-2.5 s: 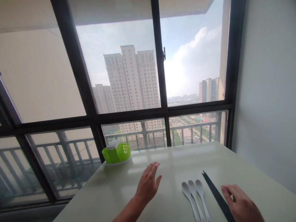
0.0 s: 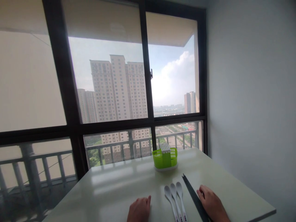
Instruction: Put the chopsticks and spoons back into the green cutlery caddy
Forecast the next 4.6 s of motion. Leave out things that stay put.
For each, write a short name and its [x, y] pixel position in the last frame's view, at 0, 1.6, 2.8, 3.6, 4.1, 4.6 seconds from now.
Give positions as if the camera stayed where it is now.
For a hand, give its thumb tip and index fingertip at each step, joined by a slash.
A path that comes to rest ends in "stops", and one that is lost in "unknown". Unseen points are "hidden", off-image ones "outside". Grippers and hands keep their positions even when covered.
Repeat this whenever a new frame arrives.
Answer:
pair of black chopsticks: [194, 197] hidden [157, 182] [159, 143] [159, 151] [160, 152]
left hand: [150, 197]/[149, 208] [155, 189]/[152, 201] [156, 198]/[157, 198] [153, 189]/[154, 184] [154, 191]/[156, 189] [154, 192]/[156, 189]

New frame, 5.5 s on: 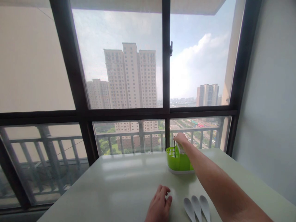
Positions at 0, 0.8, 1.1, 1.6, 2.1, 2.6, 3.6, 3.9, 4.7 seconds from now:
pair of black chopsticks: hidden [219, 205] [217, 203] [216, 200] [219, 199] [182, 190] [172, 187] [173, 175] [173, 148]
left hand: [169, 198]/[171, 194] [168, 194]/[170, 195] [167, 193]/[169, 194] [167, 194]/[170, 195] [168, 194]/[170, 195] [176, 203]/[177, 196] [171, 203]/[172, 206] [170, 195]/[171, 190] [169, 194]/[171, 193]
right hand: [172, 138]/[175, 138] [219, 205]/[219, 204] [219, 201]/[213, 198] [216, 199]/[210, 198] [220, 196]/[214, 198] [182, 183]/[181, 180] [172, 168]/[173, 170] [173, 151]/[174, 153] [173, 136]/[173, 138]

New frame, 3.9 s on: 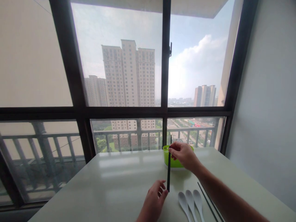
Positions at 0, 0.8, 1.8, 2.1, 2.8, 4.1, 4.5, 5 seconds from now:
pair of black chopsticks: [169, 170] [170, 146] stops
pair of black chopsticks: [209, 202] [209, 202] [209, 202] hidden hidden [170, 181] [173, 135] [170, 146]
left hand: [165, 191]/[167, 186] [165, 189]/[167, 189] [166, 190]/[168, 190] [165, 189]/[167, 191] [165, 190]/[167, 193] [168, 198]/[170, 196] [165, 192]/[167, 186] [166, 196]/[169, 190]
right hand: [169, 148]/[170, 150] [170, 135]/[170, 136] [199, 173]/[205, 177] unknown

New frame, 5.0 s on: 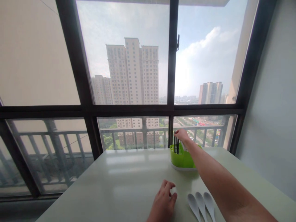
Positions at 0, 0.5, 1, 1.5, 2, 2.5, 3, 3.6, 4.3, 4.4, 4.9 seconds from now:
white plastic spoon: [210, 205] [210, 205] [210, 205] [208, 205] [197, 145] [179, 149] [179, 153] stops
white plastic spoon: [202, 205] [202, 205] [202, 205] [202, 205] [202, 205] [202, 205] [202, 205] [202, 202] [179, 145] [178, 147] [178, 151]
left hand: [174, 196]/[176, 190] [173, 195]/[176, 190] [173, 194]/[175, 195] [172, 190]/[165, 201] [173, 191]/[167, 202] [174, 193]/[168, 204] stops
right hand: [173, 134]/[174, 135] [178, 134]/[173, 133] [196, 167]/[196, 169] [206, 192]/[203, 191] [204, 143]/[203, 144] [181, 147]/[179, 148] [189, 155]/[185, 154] [202, 191]/[198, 190] [184, 143]/[182, 145] [181, 147]/[179, 149] [185, 154]/[179, 150]

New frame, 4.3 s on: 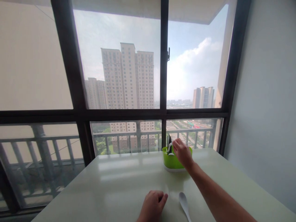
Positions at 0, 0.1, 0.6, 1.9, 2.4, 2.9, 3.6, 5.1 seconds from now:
green cutlery caddy: [175, 160] [175, 160] [175, 160] [175, 160] [175, 160] [175, 160] [194, 154] [210, 150]
white plastic spoon: [170, 147] [170, 150] [170, 153] hidden hidden hidden hidden hidden
white plastic spoon: [185, 205] [185, 205] [185, 205] [170, 148] [169, 151] hidden hidden hidden
left hand: [165, 194]/[161, 206] [165, 194]/[161, 206] [166, 195]/[161, 207] [166, 195]/[161, 206] [166, 195]/[161, 207] [165, 194]/[160, 205] [166, 195]/[159, 205] [171, 202]/[172, 190]
right hand: [175, 146]/[173, 147] [173, 149]/[171, 151] [176, 155]/[171, 152] [173, 148]/[171, 149] [171, 157]/[168, 151] [177, 153]/[183, 145] [195, 146]/[201, 139] [158, 210]/[155, 202]

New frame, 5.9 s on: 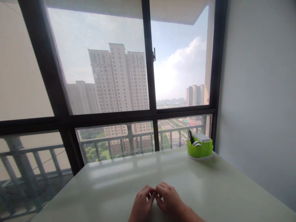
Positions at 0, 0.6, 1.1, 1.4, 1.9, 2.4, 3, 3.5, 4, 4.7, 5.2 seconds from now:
green cutlery caddy: [200, 147] [200, 147] [200, 147] [200, 147] [200, 147] [200, 147] [200, 147] [199, 148] [198, 149] [159, 180] [156, 186]
left hand: [156, 193]/[159, 195] [153, 197]/[156, 201] [155, 197]/[160, 190] [155, 196]/[160, 190] [155, 195]/[160, 192] [156, 195]/[160, 191] [154, 195]/[158, 191] [154, 195]/[158, 193] [154, 194]/[157, 192] [144, 186]/[142, 172] [139, 185]/[136, 176]
right hand: [158, 197]/[157, 198] [161, 199]/[158, 198] [161, 200]/[153, 195] [161, 199]/[154, 195] [161, 200]/[153, 195] [161, 200]/[153, 194] [193, 138]/[194, 133] unknown

